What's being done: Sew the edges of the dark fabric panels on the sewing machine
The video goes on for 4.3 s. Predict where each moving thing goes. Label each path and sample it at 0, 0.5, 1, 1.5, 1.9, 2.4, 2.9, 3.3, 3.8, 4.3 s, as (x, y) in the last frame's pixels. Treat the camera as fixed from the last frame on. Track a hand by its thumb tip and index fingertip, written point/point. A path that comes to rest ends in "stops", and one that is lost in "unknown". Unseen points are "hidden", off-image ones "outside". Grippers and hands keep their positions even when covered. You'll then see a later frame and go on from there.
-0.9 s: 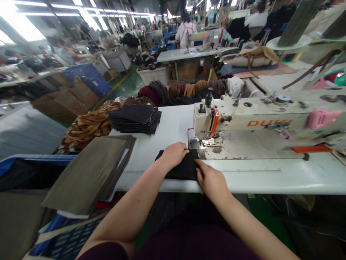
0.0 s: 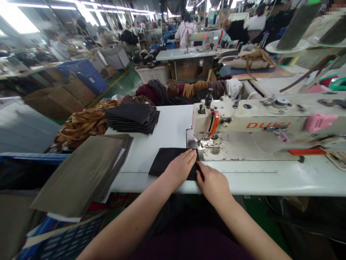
folded dark fabric panel: (173, 163) (178, 157) (178, 155) (178, 154) (179, 150) (179, 142) (179, 133) (178, 130) (179, 131) (164, 138)
left hand: (190, 163)/(197, 155) (196, 157)/(201, 150) (196, 156)/(201, 149) (195, 155)/(200, 148) (196, 164)/(200, 158) (193, 161)/(199, 155) (191, 152)/(198, 145) (191, 149)/(197, 143) (181, 137)/(190, 131) (165, 143)/(171, 135)
right hand: (200, 171)/(197, 162) (203, 166)/(202, 156) (203, 164)/(202, 155) (204, 165)/(202, 156) (203, 164)/(202, 156) (204, 163)/(202, 154) (204, 161)/(202, 148) (205, 160)/(202, 148) (209, 160)/(202, 149) unknown

